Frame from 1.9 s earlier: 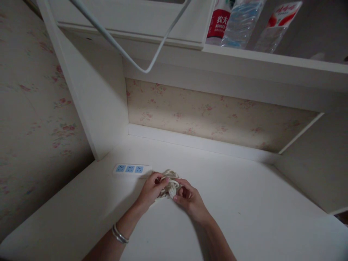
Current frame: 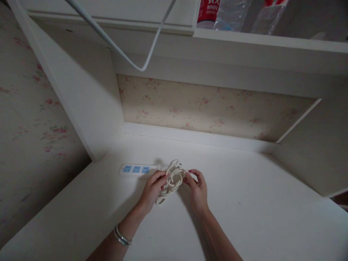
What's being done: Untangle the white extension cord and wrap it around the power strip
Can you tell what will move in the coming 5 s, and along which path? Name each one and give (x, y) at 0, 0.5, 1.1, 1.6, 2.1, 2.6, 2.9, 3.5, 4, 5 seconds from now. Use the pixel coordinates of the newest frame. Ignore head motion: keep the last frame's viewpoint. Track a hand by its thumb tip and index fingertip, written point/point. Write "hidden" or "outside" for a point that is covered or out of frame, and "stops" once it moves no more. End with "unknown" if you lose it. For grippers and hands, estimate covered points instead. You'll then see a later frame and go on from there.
white power strip with extension cord: (172, 178) (173, 174) (172, 177) (172, 173) (172, 173) (173, 171) (173, 170) (172, 172) stops
left hand: (169, 176)/(170, 177) (174, 181)/(175, 180) (168, 174)/(166, 181) (168, 173)/(167, 178) (170, 174)/(168, 184) (175, 182)/(172, 182) (170, 176)/(170, 175) (169, 176)/(168, 174) (169, 180)/(171, 177) (182, 205)/(180, 181)
right hand: (187, 173)/(189, 173) (179, 180)/(183, 174) (180, 177)/(181, 179) (183, 176)/(182, 176) (175, 180)/(180, 183) (177, 178)/(174, 183) (187, 173)/(183, 175) (189, 171)/(183, 172) (185, 173)/(186, 176) (181, 175)/(178, 179)

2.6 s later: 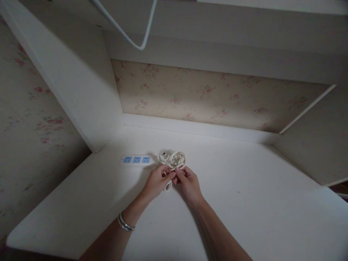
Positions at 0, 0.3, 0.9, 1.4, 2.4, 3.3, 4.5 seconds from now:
left hand: (176, 173)/(173, 173) (170, 167)/(171, 166) (169, 167)/(169, 165) (170, 170)/(172, 168) (182, 194)/(181, 172) (180, 186)/(179, 176) (181, 186)/(182, 174)
right hand: (177, 169)/(175, 173) (187, 164)/(184, 165) (190, 162)/(184, 163) (186, 164)/(187, 166) (182, 166)/(179, 170) (186, 167)/(182, 165) (195, 161)/(192, 164)

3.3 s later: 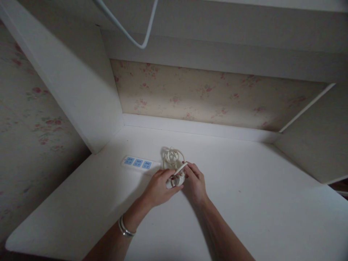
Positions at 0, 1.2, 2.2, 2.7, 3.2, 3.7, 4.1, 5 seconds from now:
white power strip with extension cord: (173, 161) (175, 161) (178, 164) (177, 170) (176, 176) (176, 176) stops
left hand: (181, 186)/(179, 176) (181, 186)/(183, 174) (174, 174)/(174, 166) (175, 174)/(176, 166) (173, 173)/(175, 167) (172, 171)/(177, 172) (173, 171)/(178, 170) (173, 174)/(179, 173)
right hand: (186, 166)/(183, 165) (195, 160)/(192, 163) (194, 165)/(196, 157) (205, 159)/(199, 163) (204, 159)/(199, 163) (205, 159)/(200, 162) (204, 160)/(199, 164) (202, 160)/(196, 166)

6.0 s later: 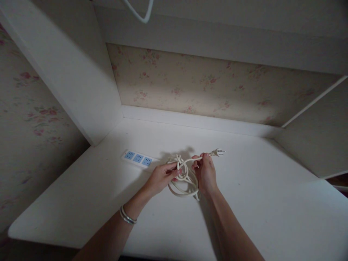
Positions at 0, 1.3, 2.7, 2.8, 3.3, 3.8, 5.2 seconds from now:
white power strip with extension cord: (182, 173) (178, 174) (175, 176) (176, 176) (174, 174) (175, 179) (175, 171)
left hand: (183, 172)/(184, 168) (175, 166)/(180, 159) (173, 161)/(175, 157) (174, 161)/(175, 157) (173, 161)/(175, 158) (172, 161)/(175, 155) (170, 160)/(179, 156)
right hand: (206, 153)/(201, 157) (201, 156)/(196, 151) (182, 166)/(179, 164) (183, 166)/(179, 163) (176, 168)/(176, 166) (178, 166)/(179, 164) (171, 181)/(169, 177)

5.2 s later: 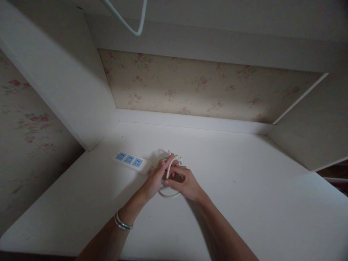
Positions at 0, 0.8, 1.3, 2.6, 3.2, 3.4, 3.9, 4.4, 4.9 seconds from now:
white power strip with extension cord: (169, 171) (174, 175) (170, 175) (169, 169) (169, 173) (170, 173) (171, 175) (175, 167) (177, 168)
left hand: (164, 161)/(174, 156) (171, 166)/(171, 163) (164, 159)/(162, 169) (162, 159)/(167, 160) (164, 158)/(166, 162) (165, 159)/(167, 162) (170, 164)/(173, 162) (157, 156)/(158, 161) (161, 163)/(167, 164)
right hand: (165, 182)/(164, 178) (217, 151)/(218, 151) (204, 152)/(214, 148) (196, 153)/(201, 150) (187, 155)/(186, 156) (185, 156)/(183, 164) (176, 166)/(170, 162) (189, 156)/(189, 156) (195, 155)/(192, 154)

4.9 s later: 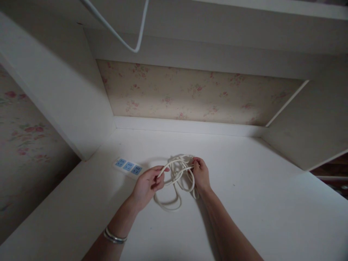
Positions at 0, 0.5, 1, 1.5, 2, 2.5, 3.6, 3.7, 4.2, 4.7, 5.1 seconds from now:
white power strip with extension cord: (177, 175) (179, 177) (179, 177) (180, 178) (180, 176) (185, 173) (185, 166) (185, 166) (181, 162) (172, 161) (171, 159)
left hand: (161, 171)/(167, 171) (159, 165)/(162, 168) (160, 166)/(166, 167) (155, 161)/(158, 159) (158, 165)/(159, 158) (162, 174)/(170, 171) (161, 169)/(161, 169) (164, 172)/(163, 172) (171, 177)/(171, 179) (164, 166)/(164, 164) (172, 170)/(167, 161)

